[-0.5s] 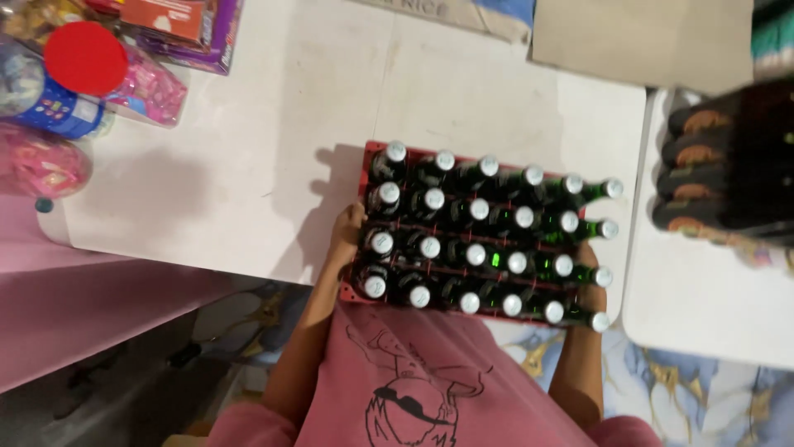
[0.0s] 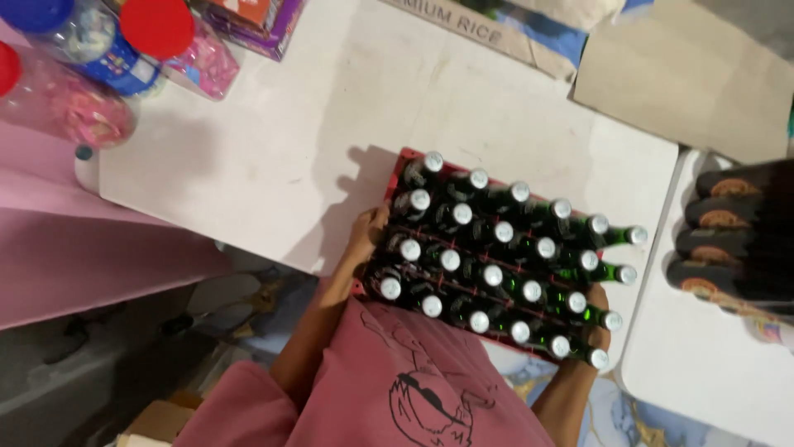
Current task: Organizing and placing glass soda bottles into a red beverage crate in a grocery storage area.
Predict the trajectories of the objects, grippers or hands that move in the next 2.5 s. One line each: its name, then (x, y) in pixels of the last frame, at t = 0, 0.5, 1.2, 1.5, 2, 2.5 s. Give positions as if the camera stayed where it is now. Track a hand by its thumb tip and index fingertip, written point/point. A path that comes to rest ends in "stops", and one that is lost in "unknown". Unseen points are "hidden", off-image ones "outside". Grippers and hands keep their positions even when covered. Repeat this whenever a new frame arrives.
red crate of green glass soda bottles: (496, 258) (483, 257) (468, 256) (452, 243) (411, 177) (398, 116)
left hand: (386, 207)/(384, 227) (380, 203)/(379, 226) (366, 198)/(365, 220) (347, 181)/(348, 206) (311, 113)/(312, 141) (288, 51)/(294, 80)
right hand: (584, 274)/(565, 273) (579, 270)/(562, 272) (565, 247)/(545, 250) (547, 231)/(528, 236) (518, 189)/(504, 194) (497, 143)/(494, 142)

